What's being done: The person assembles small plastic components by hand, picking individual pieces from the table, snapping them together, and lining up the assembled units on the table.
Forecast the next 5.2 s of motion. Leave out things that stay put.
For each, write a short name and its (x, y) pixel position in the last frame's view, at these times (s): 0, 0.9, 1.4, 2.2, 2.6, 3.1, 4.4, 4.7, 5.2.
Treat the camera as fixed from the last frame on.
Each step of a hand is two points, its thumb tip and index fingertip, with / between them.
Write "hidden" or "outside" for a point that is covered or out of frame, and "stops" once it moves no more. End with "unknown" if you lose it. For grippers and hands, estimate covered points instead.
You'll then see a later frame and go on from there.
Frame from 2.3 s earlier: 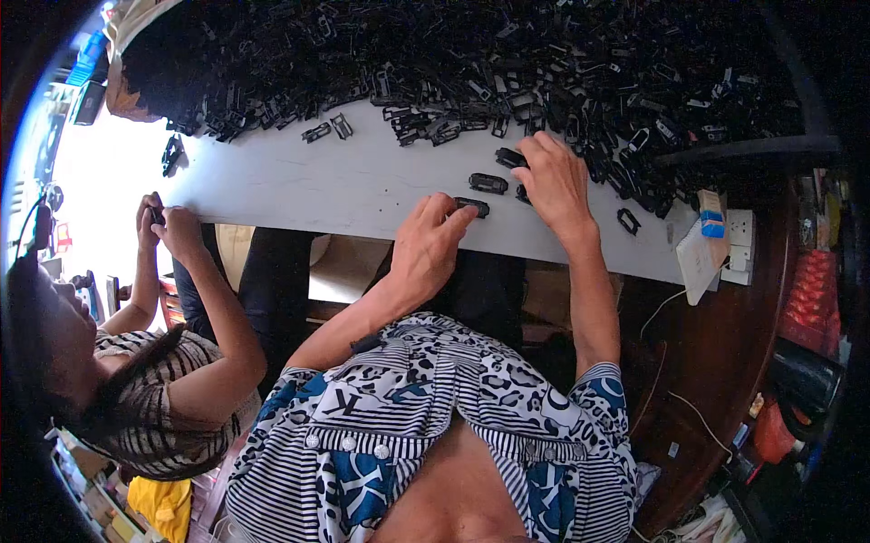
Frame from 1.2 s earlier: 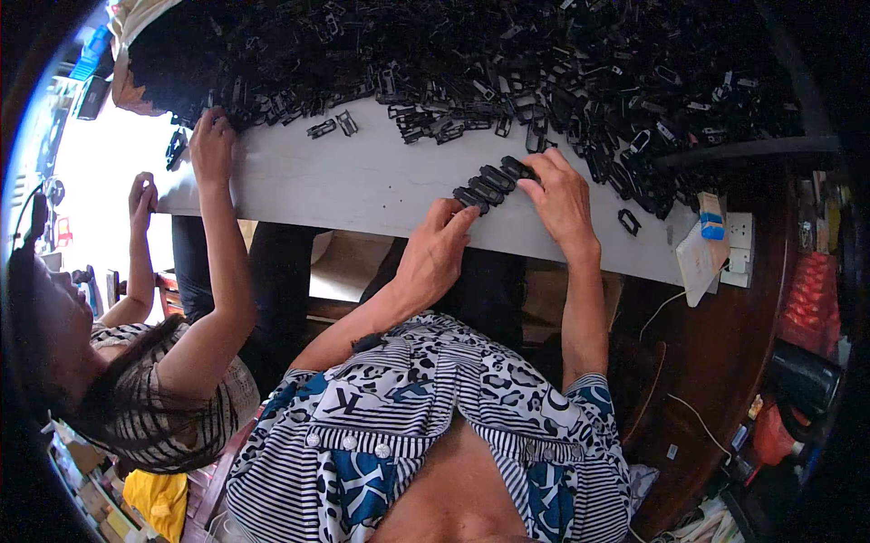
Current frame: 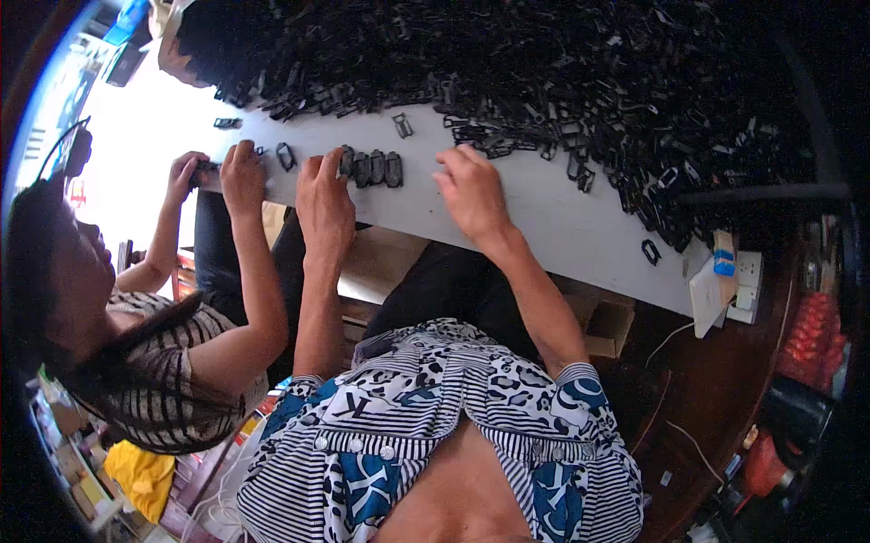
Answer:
black plastic buckle frame: hidden hidden (571, 205) (547, 201) (544, 199) (539, 196) (524, 205) stops
black plastic buckle insert: (650, 251) (612, 230) (605, 220) (578, 201) (563, 205) (542, 206) hidden hidden hidden
black plastic buckle frame: hidden hidden hidden hidden hidden hidden (507, 159) (528, 177) (550, 185)
black plastic buckle insert: hidden hidden hidden hidden hidden hidden (563, 167) (581, 161) (576, 175)
left hand: (339, 182)/(341, 150) (573, 190)/(588, 182) (527, 212)/(541, 194) (520, 214)/(530, 193) (519, 216)/(531, 193) (519, 215)/(529, 190) (493, 166)/(499, 149) (514, 178)/(522, 167) (530, 200)/(542, 192)
right hand: (433, 179)/(442, 164) (606, 235)/(609, 221) (594, 227)/(604, 210) (578, 216)/(583, 199) (553, 220)/(563, 199) (543, 219)/(546, 199) (565, 176)/(562, 159) (570, 189)/(575, 181) (576, 180)/(586, 168)

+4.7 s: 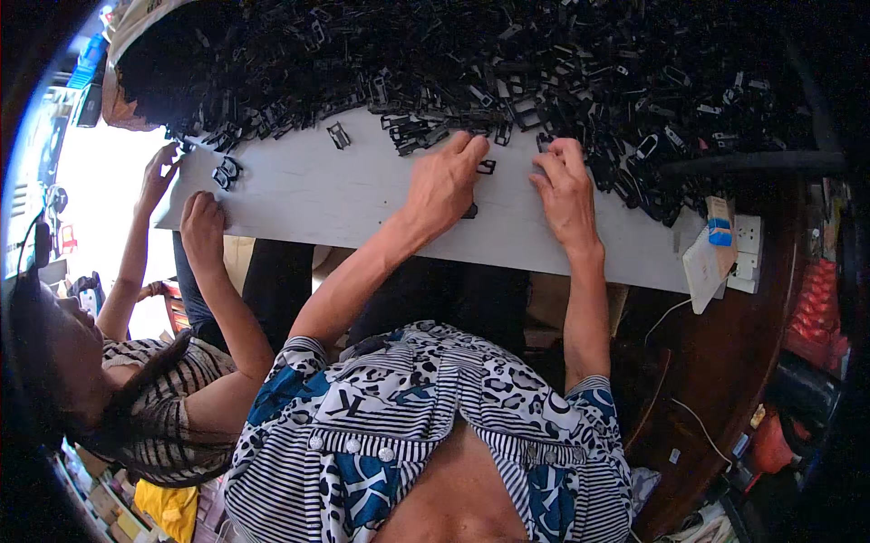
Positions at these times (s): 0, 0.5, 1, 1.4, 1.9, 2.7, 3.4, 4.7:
black plastic buckle frame: (485, 167) (512, 173) (524, 177) (533, 181) (502, 177) (497, 185) (497, 184) (520, 187)
black plastic buckle insert: (545, 141) (544, 156) (570, 189) (540, 200) (543, 199) (568, 188) hidden hidden
left hand: (469, 170)/(477, 157) (491, 193)/(502, 181) (505, 201)/(517, 192) (511, 180)/(521, 170) (494, 187)/(501, 174) (481, 188)/(495, 166) (435, 196)/(440, 176) (507, 193)/(513, 175)
right hand: (536, 173)/(541, 165) (543, 162)/(553, 147) (575, 184)/(565, 165) (545, 191)/(550, 174) (526, 197)/(536, 178) (548, 205)/(559, 192) (509, 199)/(509, 176) (525, 180)/(523, 176)

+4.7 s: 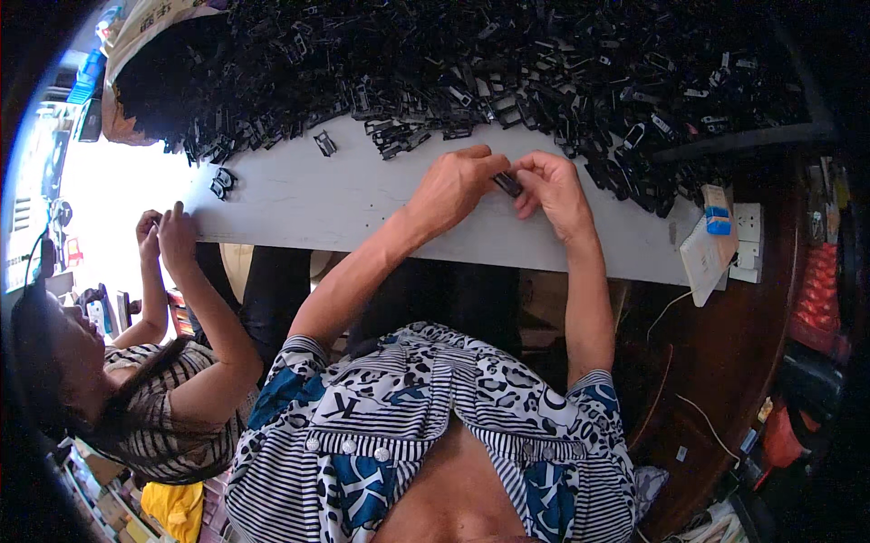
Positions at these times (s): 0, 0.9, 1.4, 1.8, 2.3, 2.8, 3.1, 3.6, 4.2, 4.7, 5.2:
black plastic buckle frame: (455, 209) (455, 209) (455, 209) (459, 203) (423, 218) (322, 203) (245, 177) stops
black plastic buckle frame: (506, 183) (501, 186) (501, 186) (500, 184) (448, 201) (334, 199) (260, 168) stops
black plastic buckle insert: hidden (519, 167) (513, 182) (507, 182) (468, 189) (349, 190) (273, 160) stops
black plastic buckle frame: hidden hidden hidden hidden hidden hidden hidden (469, 164) (463, 209) (454, 205) (454, 205)
black plastic buckle frame: hidden hidden hidden hidden hidden hidden hidden (487, 161) (479, 160) (478, 155) (479, 143)
left hand: (494, 191)/(498, 172) (505, 167)/(498, 164) (486, 174)/(484, 156) (455, 193)/(461, 172) (413, 248)/(412, 232) (322, 222)/(311, 195) (276, 197)/(264, 172) (452, 174)/(458, 153) (458, 214)/(466, 198) (463, 158)/(470, 139) (457, 135)/(445, 131)
right hand: (512, 177)/(510, 173) (509, 181)/(522, 155) (513, 197)/(520, 170) (503, 201)/(512, 175) (474, 197)/(480, 178) (358, 201)/(361, 183) (414, 142)/(401, 125) (507, 178)/(515, 166) (494, 173)/(500, 154) (490, 158)/(496, 145) (487, 155)/(496, 133)

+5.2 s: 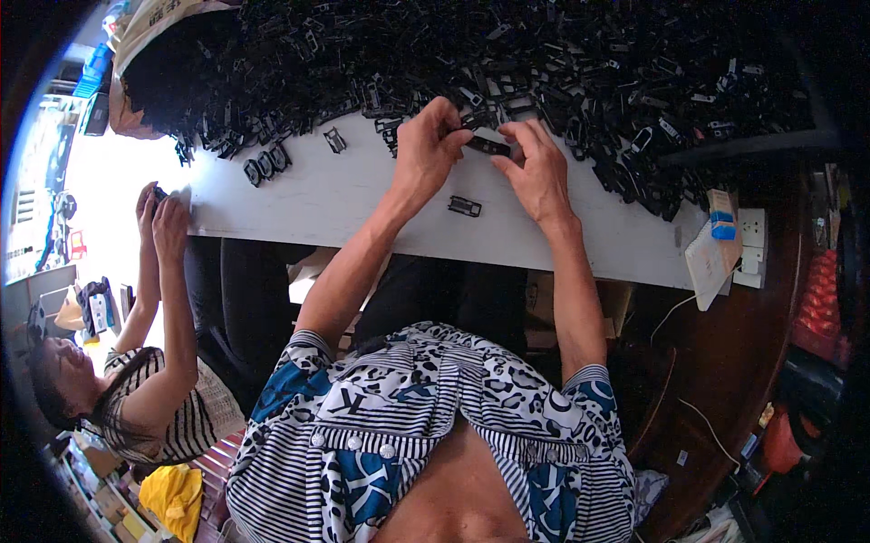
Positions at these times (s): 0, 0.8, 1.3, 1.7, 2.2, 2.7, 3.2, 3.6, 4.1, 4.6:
black plastic buckle frame: (487, 144) (495, 150) (513, 179) (471, 177) (474, 179) (463, 174) stops
black plastic buckle frame: hidden (510, 148) (523, 176) (544, 193) (515, 175) (515, 188) stops
black plastic buckle insert: hidden hidden hidden hidden hidden hidden hidden (550, 142) (501, 189) (517, 182)
left hand: (465, 136)/(453, 132) (498, 163)/(502, 139) (503, 185)/(513, 165) (473, 172)/(468, 166) (467, 167)/(469, 160) (452, 162)/(455, 149) (443, 186)/(451, 177) (493, 191)/(502, 163) (495, 185)/(501, 182) (426, 189)/(431, 176)
right hand: (495, 156)/(504, 134) (505, 150)/(513, 157) (515, 185)/(528, 191) (539, 188)/(553, 189) (510, 183)/(502, 161) (558, 171)/(558, 150) (556, 113)/(570, 111) (546, 148)/(557, 127) (504, 196)/(499, 173) (525, 196)/(511, 172)

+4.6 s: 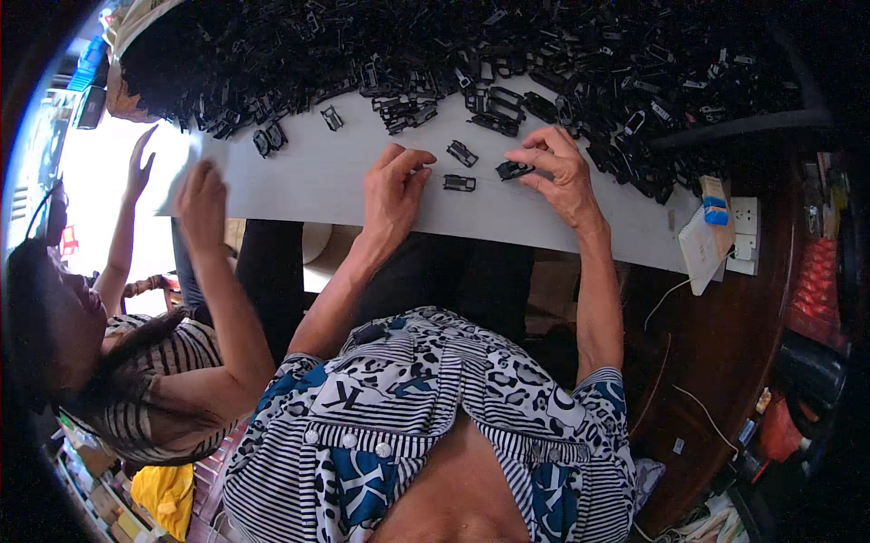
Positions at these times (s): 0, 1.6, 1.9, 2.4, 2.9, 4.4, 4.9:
black plastic buckle frame: (459, 183) (459, 183) (459, 183) (459, 183) (449, 185) (498, 140) (501, 149)
black plastic buckle insert: hidden (555, 187) (569, 198) (485, 186) (472, 183) (526, 159) (519, 160)
left hand: (424, 173)/(429, 160) (430, 175)/(438, 166) (423, 175)/(431, 166) (429, 172)/(436, 164) (433, 174)/(443, 166) (505, 153)/(514, 135) (502, 141)/(514, 141)
right hand: (522, 181)/(509, 157) (553, 194)/(556, 173) (586, 204)/(581, 184) (492, 201)/(493, 177) (476, 195)/(474, 171) (521, 170)/(538, 151) (520, 174)/(531, 157)

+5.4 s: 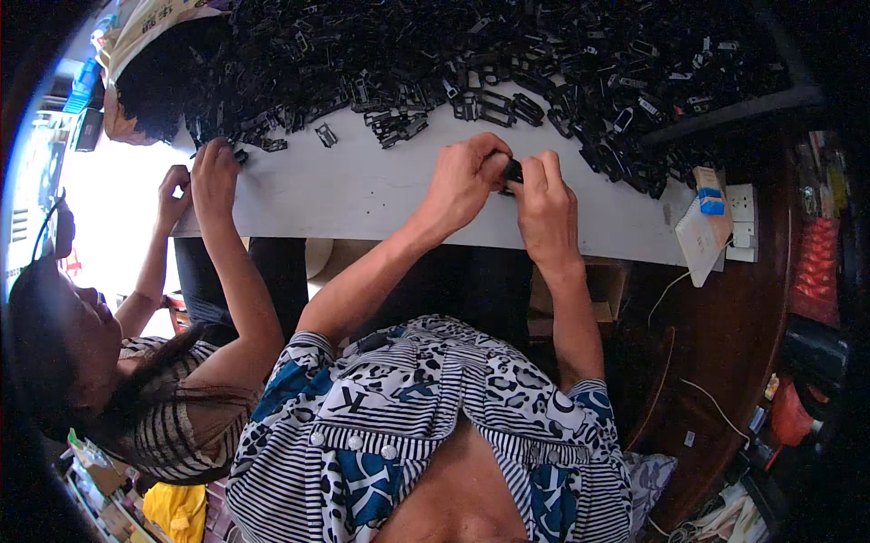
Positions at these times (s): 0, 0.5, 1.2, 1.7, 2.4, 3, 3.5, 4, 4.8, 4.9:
black plastic buckle frame: (500, 167) (461, 214) (443, 218) (405, 201) (394, 195) (384, 189) stops
black plastic buckle frame: (508, 188) (508, 188) (508, 188) (508, 188) (508, 188) (485, 213) (466, 232) (428, 214) (426, 235) (427, 236)
black plastic buckle insert: (513, 171) (485, 221) (464, 225) hidden hidden hidden hidden hidden hidden hidden
black plastic buckle insert: hidden hidden hidden hidden hidden (521, 145) (491, 205) (479, 200) (478, 175) (478, 174)
left hand: (501, 159)/(506, 158) (474, 221)/(477, 205) (452, 221)/(455, 209) (409, 202)/(409, 191) (430, 179)/(437, 154) (519, 167)/(527, 149) (480, 197)/(490, 216) (464, 212)/(459, 204) (444, 238)/(452, 213) (446, 240)/(454, 215)
right hand: (520, 182)/(525, 171) (477, 228)/(487, 219) (459, 229)/(469, 217) (489, 208)/(498, 196) (551, 138)/(556, 129) (525, 173)/(533, 159) (505, 209)/(488, 187) (468, 215)/(471, 200) (470, 184)/(481, 163) (471, 183)/(482, 162)

